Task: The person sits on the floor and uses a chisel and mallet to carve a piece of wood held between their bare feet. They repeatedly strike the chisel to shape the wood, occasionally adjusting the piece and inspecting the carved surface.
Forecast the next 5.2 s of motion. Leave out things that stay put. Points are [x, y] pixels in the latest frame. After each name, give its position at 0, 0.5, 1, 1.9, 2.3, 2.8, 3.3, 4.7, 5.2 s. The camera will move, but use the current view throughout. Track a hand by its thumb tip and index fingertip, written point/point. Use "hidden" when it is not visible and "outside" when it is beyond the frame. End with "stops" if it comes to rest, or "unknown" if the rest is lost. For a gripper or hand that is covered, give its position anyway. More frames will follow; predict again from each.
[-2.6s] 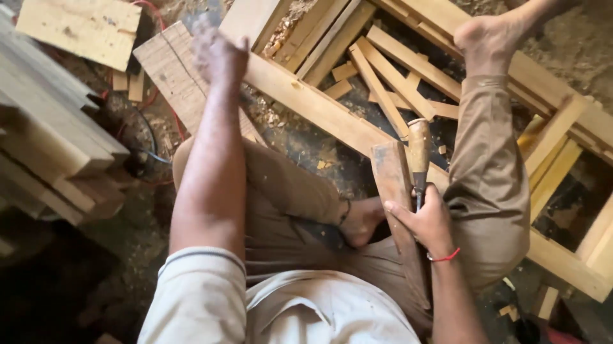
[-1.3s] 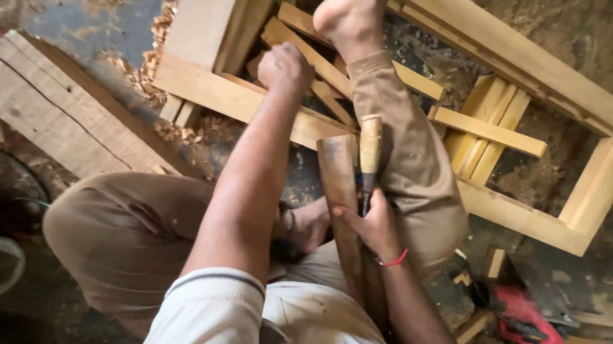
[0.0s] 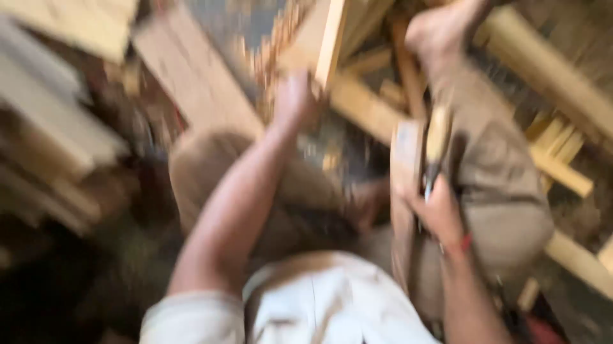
tapered wooden mallet: [404, 196] [394, 200] [377, 209] [350, 169] stops
wide chisel with wooden handle: [434, 161] [420, 167] [399, 163] [534, 202] hidden hidden hidden [438, 131] [325, 76]
thin pale wooden strip: [331, 38] [328, 19] [330, 16] outside stops
left hand: [328, 82]/[313, 64] [321, 62]/[307, 52] [330, 67]/[320, 61] [196, 114]/[185, 117] [204, 118]/[190, 114] [216, 72]/[196, 56] [170, 115]/[144, 87] [355, 75]/[391, 11] [292, 1]/[306, 18]
right hand: [399, 192]/[419, 183] [389, 194]/[405, 183] [369, 192]/[401, 184] [450, 186]/[469, 172] outside outside outside [364, 89]/[356, 74] [378, 140]/[366, 147]

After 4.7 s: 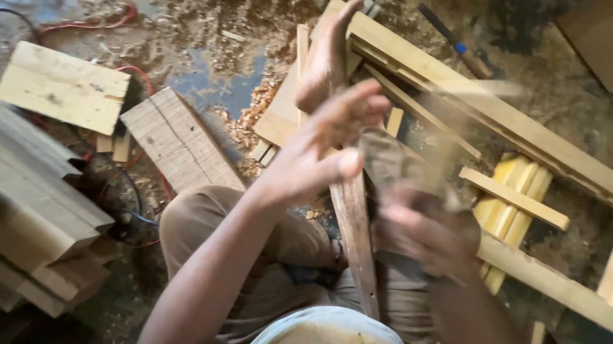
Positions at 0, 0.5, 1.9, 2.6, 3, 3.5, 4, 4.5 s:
tapered wooden mallet: [356, 239] [356, 239] [422, 216] [433, 143] [426, 141] [474, 144] [447, 140] [510, 181]
wide chisel with wooden handle: [431, 182] [315, 143] [381, 139] [370, 139] [369, 138] [373, 134] [377, 137] [380, 130]
left hand: [353, 165]/[370, 96] [276, 87]/[290, 96] [402, 156]/[392, 138] [391, 156]/[393, 133] [389, 154]/[391, 132] [386, 150]/[384, 133] [393, 153]/[385, 137] [393, 145]/[386, 129]
right hand: [355, 153]/[344, 138] [375, 194]/[364, 200] [415, 262]/[430, 221] [466, 196]/[497, 155] [455, 194]/[491, 151] [450, 193]/[480, 157] [458, 194]/[523, 138] [487, 192]/[512, 167]

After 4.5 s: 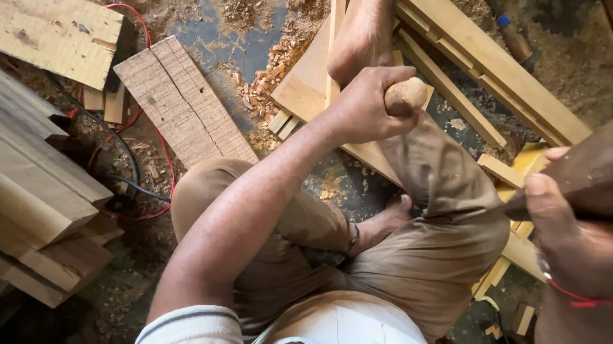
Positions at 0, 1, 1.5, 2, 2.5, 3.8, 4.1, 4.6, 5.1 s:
tapered wooden mallet: [579, 182] [453, 107] [482, 110] [538, 110] [576, 126] [577, 106] [592, 114] [447, 112] [461, 102]
wide chisel with wooden handle: [403, 98] [386, 110] [388, 106] [403, 102] [400, 88] [397, 105] [405, 107] [395, 108] [385, 109]
left hand: [416, 118]/[411, 99] [407, 124]/[412, 95] [404, 125]/[414, 93] [414, 124]/[415, 93] [412, 110]/[414, 85] [405, 122]/[407, 98] [407, 124]/[416, 83] [408, 128]/[416, 93] [398, 125]/[410, 94]
right hand: [510, 181]/[546, 156] [473, 167]/[522, 124] [463, 169]/[542, 115] [483, 174]/[574, 121] [497, 168]/[520, 149] [510, 176]/[549, 149] [525, 182]/[531, 182] [468, 171]/[516, 115] [473, 168]/[534, 118]

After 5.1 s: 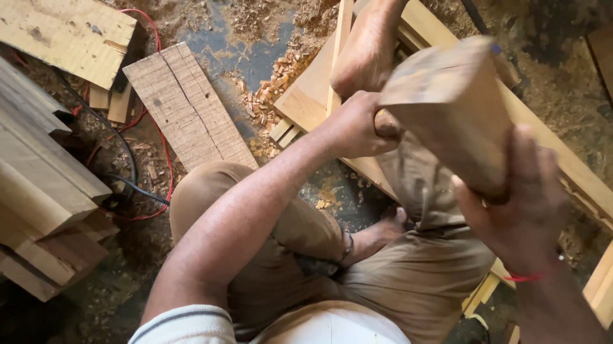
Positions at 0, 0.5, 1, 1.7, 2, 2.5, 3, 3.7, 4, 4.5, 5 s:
tapered wooden mallet: [458, 119] [447, 174] [443, 184] [488, 158] [547, 187] [463, 121] [434, 119] [445, 117] [525, 123] [427, 120] [445, 166]
wide chisel with wooden handle: [385, 123] [394, 96] [407, 120] [413, 113] [408, 110] [396, 111] [382, 118] [387, 116] [392, 113] [379, 123] [367, 84]
left hand: [397, 139]/[410, 111] [407, 118]/[409, 94] [409, 138]/[411, 112] [417, 135]/[424, 107] [414, 131]/[421, 101] [409, 128]/[406, 104] [399, 130]/[404, 103] [400, 133]/[399, 111] [397, 133]/[397, 112] [390, 137]/[396, 116] [383, 99]/[379, 72]
right hand: [466, 183]/[524, 137] [432, 207]/[443, 175] [447, 207]/[444, 183] [448, 230]/[462, 208] [495, 226]/[515, 222] [488, 209]/[522, 186] [473, 207]/[521, 162] [474, 210]/[516, 170] [477, 209]/[541, 169] [466, 205]/[508, 153] [431, 258]/[451, 212]

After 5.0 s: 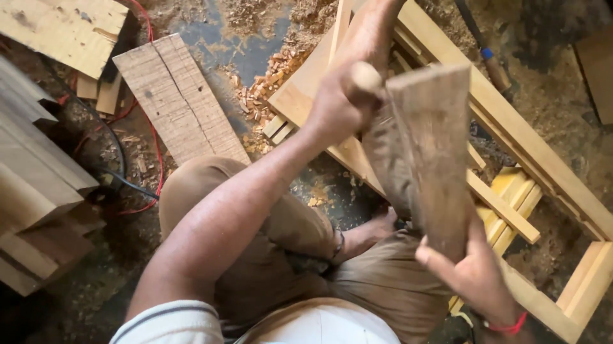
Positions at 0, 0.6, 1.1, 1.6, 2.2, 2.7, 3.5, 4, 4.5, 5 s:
tapered wooden mallet: [436, 162] [345, 277] [345, 277] [345, 277] [345, 277] [345, 277] [335, 241] [375, 255] [511, 176] [558, 158]
wide chisel with wooden handle: [362, 84] [344, 183] [382, 201] [382, 240] [385, 250] [372, 234] [302, 123] stops
thin pale wooden strip: [338, 40] [338, 40] [330, 69] [343, 60] [338, 60] [331, 53] [342, 61] [342, 61] [342, 61] hidden
left hand: [377, 99]/[373, 72] [372, 138]/[363, 145] [330, 125]/[305, 105] [326, 103]/[314, 91] [323, 102]/[310, 103] [320, 106]/[303, 106] [342, 130]/[327, 123] [340, 129]/[329, 123] [339, 130]/[329, 125] [332, 132]/[328, 123]
right hand: [422, 255]/[442, 210] [355, 272]/[361, 241] [366, 231]/[358, 215] [365, 271]/[356, 249] [368, 280]/[358, 255] [364, 255]/[348, 241] [320, 270]/[344, 219] [364, 297]/[390, 231] [428, 239]/[483, 183] [433, 221]/[547, 146]

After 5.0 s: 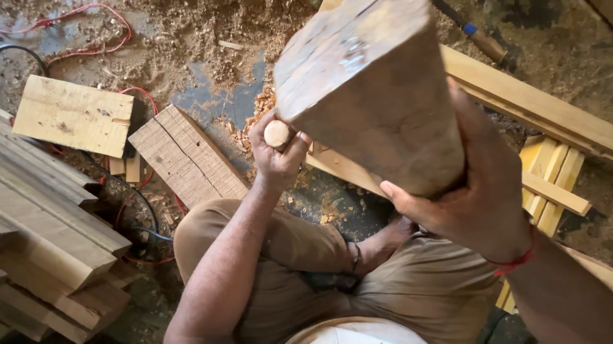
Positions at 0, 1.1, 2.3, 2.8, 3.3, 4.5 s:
tapered wooden mallet: [383, 105] [386, 144] [382, 131] [371, 121] [347, 100] [352, 99]
left hand: [304, 135]/[300, 128] [311, 140]/[307, 128] [311, 137]/[309, 124] [318, 138]/[317, 126] [325, 139]/[324, 127] [328, 133]/[330, 128]
right hand: [390, 187]/[438, 91] [389, 160]/[413, 110] [403, 150]/[429, 99] [384, 146]/[384, 96] [391, 137]/[389, 91] [392, 128]/[392, 84]

